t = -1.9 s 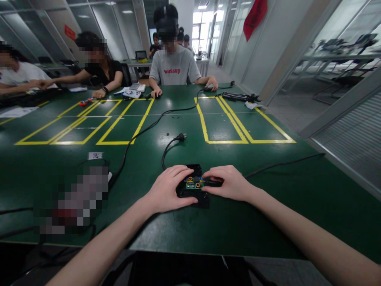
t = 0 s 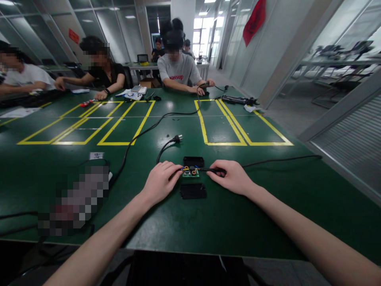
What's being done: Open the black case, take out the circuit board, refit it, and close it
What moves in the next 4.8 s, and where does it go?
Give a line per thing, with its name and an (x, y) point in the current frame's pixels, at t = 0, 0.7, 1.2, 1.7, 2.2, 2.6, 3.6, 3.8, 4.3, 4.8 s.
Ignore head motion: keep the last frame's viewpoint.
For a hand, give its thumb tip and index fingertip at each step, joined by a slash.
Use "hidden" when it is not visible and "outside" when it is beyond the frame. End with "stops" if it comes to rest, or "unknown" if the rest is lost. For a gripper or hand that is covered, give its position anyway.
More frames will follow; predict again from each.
circuit board with black power cord: (190, 172) (192, 187) (192, 189) (193, 182) (193, 179) (195, 179) (194, 175) stops
black case base: (193, 191) (193, 191) (193, 191) (194, 186) (194, 182) (195, 183) (195, 178) stops
left hand: (181, 172)/(183, 170) (180, 185)/(182, 187) (180, 189)/(181, 191) (180, 179)/(182, 181) (176, 179)/(181, 179) (179, 178)/(183, 179) (180, 173)/(184, 170) (185, 182)/(185, 162) stops
right hand: (208, 173)/(210, 175) (210, 182)/(215, 185) (209, 184)/(215, 187) (206, 178)/(216, 184) (206, 174)/(208, 177) (207, 180)/(208, 182) (207, 170)/(203, 169) (204, 169)/(197, 159) (205, 168)/(199, 166) (206, 168)/(198, 161)

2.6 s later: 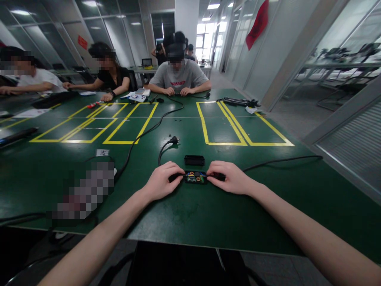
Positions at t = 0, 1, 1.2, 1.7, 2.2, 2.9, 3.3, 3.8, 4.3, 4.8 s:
black case lid: (194, 160) (194, 160) (194, 160) (195, 163) (195, 164) (193, 172) (192, 172) (193, 176) (197, 180) (196, 181)
left hand: (181, 177)/(185, 177) (181, 172)/(185, 168) (186, 180)/(187, 161) (188, 181)/(188, 160) (187, 180)/(189, 161) (185, 180)/(182, 178) (185, 180)/(182, 175) (190, 184)/(193, 173) (194, 187)/(195, 178) (198, 191)/(196, 174)
right hand: (208, 178)/(209, 180) (207, 169)/(204, 168) (205, 168)/(198, 158) (206, 167)/(200, 165) (207, 167)/(199, 160) (207, 180)/(202, 177) (204, 182)/(198, 174) (203, 183)/(191, 174) (200, 188)/(195, 180) (201, 186)/(195, 177)

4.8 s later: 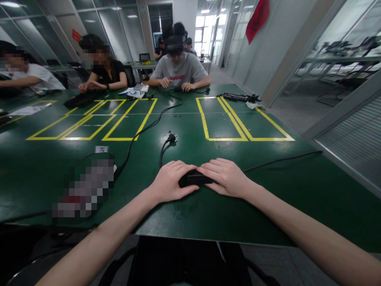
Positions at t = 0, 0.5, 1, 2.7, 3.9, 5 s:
circuit board with black power cord: hidden hidden hidden hidden (268, 140) (258, 140)
black case lid: (196, 176) (196, 174) (197, 173) hidden (274, 136) (262, 136)
black case base: (197, 183) (197, 180) (197, 179) hidden (269, 146) (255, 144)
left hand: (199, 187)/(197, 169) (199, 183)/(196, 169) (197, 181)/(191, 172) (196, 184)/(198, 180) (191, 179)/(192, 180) (192, 178)/(193, 181)

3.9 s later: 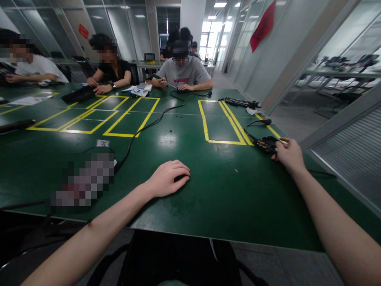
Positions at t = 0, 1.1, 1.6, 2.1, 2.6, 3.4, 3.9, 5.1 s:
circuit board with black power cord: (266, 145) (256, 144) (192, 183) (193, 182) (193, 182) (193, 180) (192, 173) (191, 171)
black case lid: (271, 142) (260, 141) (185, 177) (191, 172) (192, 172) (193, 168) (192, 163) (192, 161)
black case base: (266, 151) (252, 149) (191, 196) (194, 193) stops
left hand: (188, 178)/(190, 179) (189, 177)/(190, 180) (193, 189)/(189, 177) (191, 192)/(189, 179) (191, 192)/(191, 178) (193, 200)/(195, 174) (190, 178)/(191, 169) (179, 170)/(179, 171)
right hand: (273, 143)/(276, 140) (255, 146)/(260, 145) (191, 190)/(186, 182) (201, 185)/(196, 180) (201, 184)/(199, 182) (200, 183)/(198, 179) (199, 175)/(195, 166) (203, 170)/(203, 168)

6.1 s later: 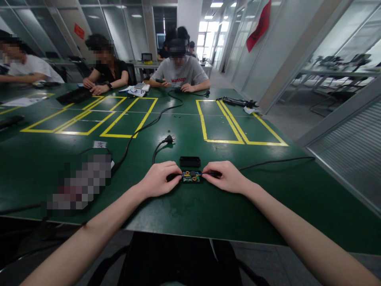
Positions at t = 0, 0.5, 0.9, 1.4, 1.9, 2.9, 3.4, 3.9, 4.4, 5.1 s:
black case lid: (190, 161) (190, 161) (190, 161) (190, 160) (190, 161) (192, 162) (192, 164) (193, 164) (192, 171) (192, 172)
left hand: (180, 176)/(181, 179) (179, 172)/(182, 172) (175, 163)/(176, 166) (177, 162)/(177, 162) (177, 159)/(182, 155) (183, 161)/(184, 158) (184, 156)/(183, 160) (184, 158)/(183, 161) (186, 166)/(184, 167) (186, 166)/(184, 171)
right hand: (203, 175)/(203, 178) (202, 166)/(208, 174) (200, 165)/(205, 171) (198, 164)/(200, 169) (200, 163)/(198, 160) (200, 165)/(196, 158) (201, 162)/(197, 161) (203, 160)/(199, 164) (198, 172)/(199, 172) (196, 171)/(198, 174)

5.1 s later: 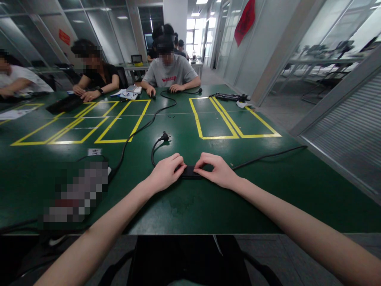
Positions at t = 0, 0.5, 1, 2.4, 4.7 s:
black case lid: (189, 171) (188, 170) (191, 169) (200, 167) (263, 131)
black case base: (190, 177) (190, 177) (192, 175) (201, 173) (260, 140)
left hand: (184, 166)/(182, 171) (190, 180)/(190, 169) (191, 176)/(186, 169) (193, 172)/(199, 159) (194, 178)/(197, 174)
right hand: (194, 169)/(197, 173) (195, 171)/(196, 173) (194, 175)/(193, 170) (200, 160)/(201, 170) (269, 131)/(269, 130)

